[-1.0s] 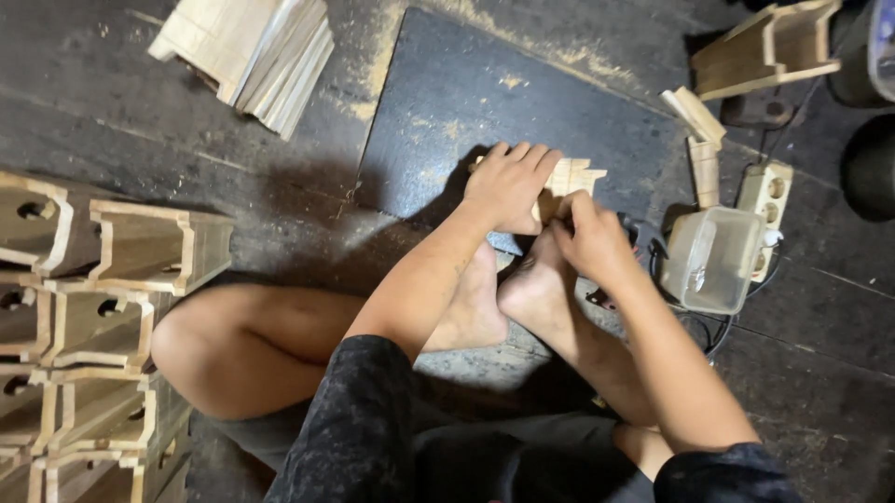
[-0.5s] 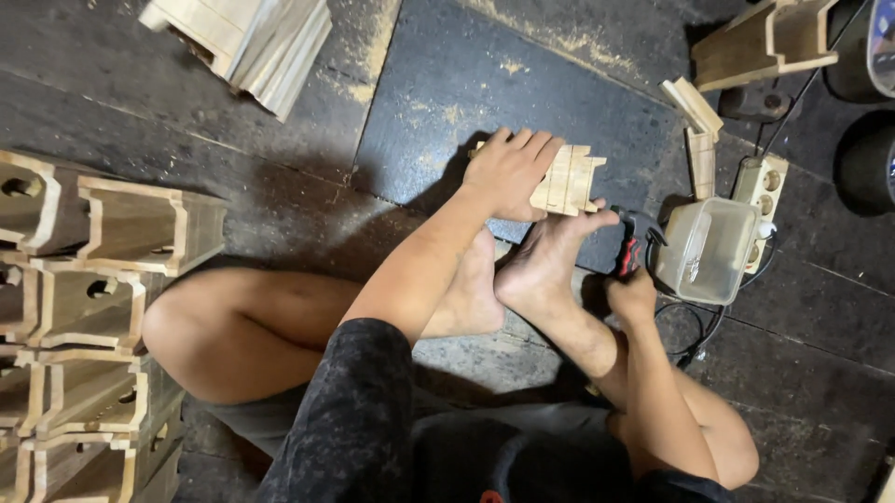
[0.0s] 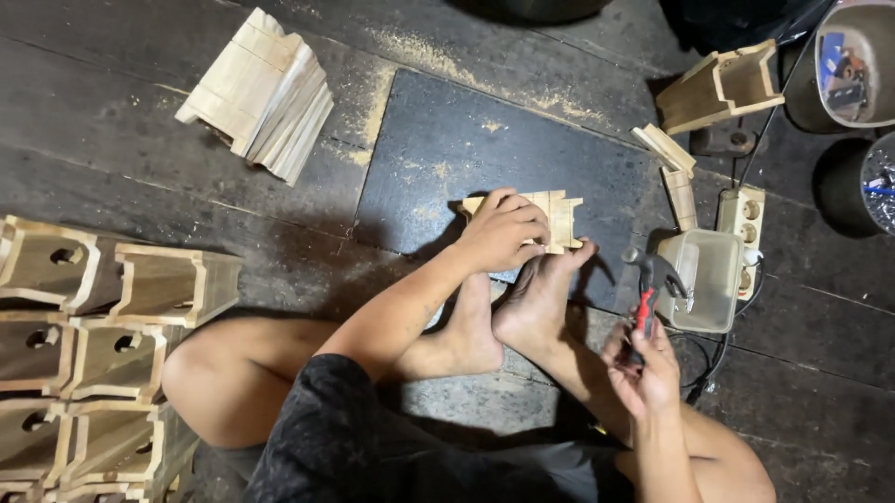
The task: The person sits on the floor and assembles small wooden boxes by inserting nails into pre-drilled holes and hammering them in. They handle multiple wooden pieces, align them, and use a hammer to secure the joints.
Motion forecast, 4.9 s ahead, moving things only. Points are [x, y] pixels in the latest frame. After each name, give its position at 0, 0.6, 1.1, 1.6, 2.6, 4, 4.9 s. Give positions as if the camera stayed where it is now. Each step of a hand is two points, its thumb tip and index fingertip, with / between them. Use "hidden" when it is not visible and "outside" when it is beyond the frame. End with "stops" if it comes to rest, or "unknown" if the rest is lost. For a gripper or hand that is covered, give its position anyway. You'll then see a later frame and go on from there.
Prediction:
claw hammer with red and black handle: [646, 305] [572, 289] [601, 293] [608, 294] [597, 286] [584, 297] [531, 287]
left hand: [544, 252]/[545, 247] [528, 249]/[534, 243] [532, 249]/[539, 188] [540, 243]/[541, 186] [531, 235]/[540, 189] [522, 210]/[536, 185] [516, 247]/[525, 188]
right hand: [633, 334]/[635, 317] [557, 316]/[573, 279] [586, 325]/[608, 285] [582, 314]/[598, 289] [582, 322]/[591, 295] [580, 318]/[575, 299] [542, 339]/[538, 288]

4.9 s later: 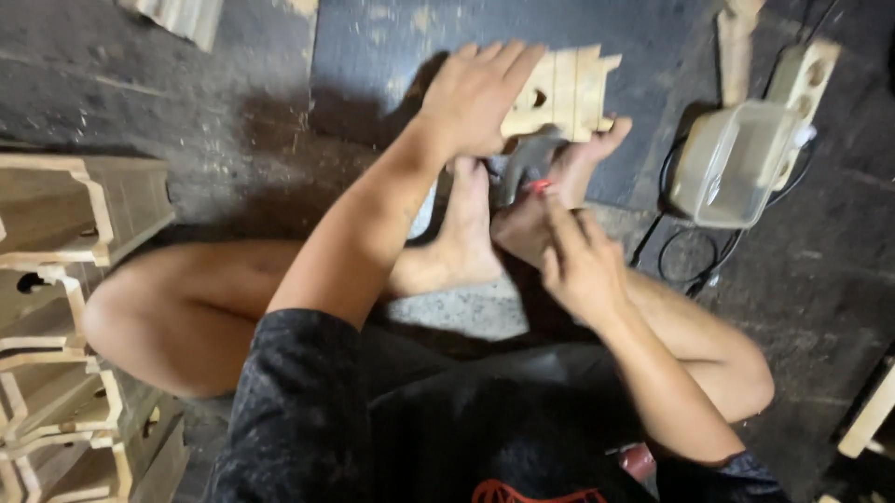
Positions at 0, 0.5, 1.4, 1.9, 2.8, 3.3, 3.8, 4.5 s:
claw hammer with red and black handle: [540, 186] [649, 200] [632, 201] [637, 211] [660, 193] [623, 196] stops
left hand: [523, 133]/[541, 46] [552, 140]/[543, 46] [534, 114]/[546, 39] [529, 108]/[546, 45] [510, 136]/[503, 45] [504, 141]/[499, 55] [508, 142]/[511, 50] [485, 139]/[492, 66]
right hand: [552, 250]/[552, 190] [619, 239]/[667, 189] [606, 224]/[638, 192] [608, 228]/[646, 203] [637, 214]/[680, 181] [688, 171]/[699, 157] [717, 158]/[712, 155] [664, 172]/[698, 133]

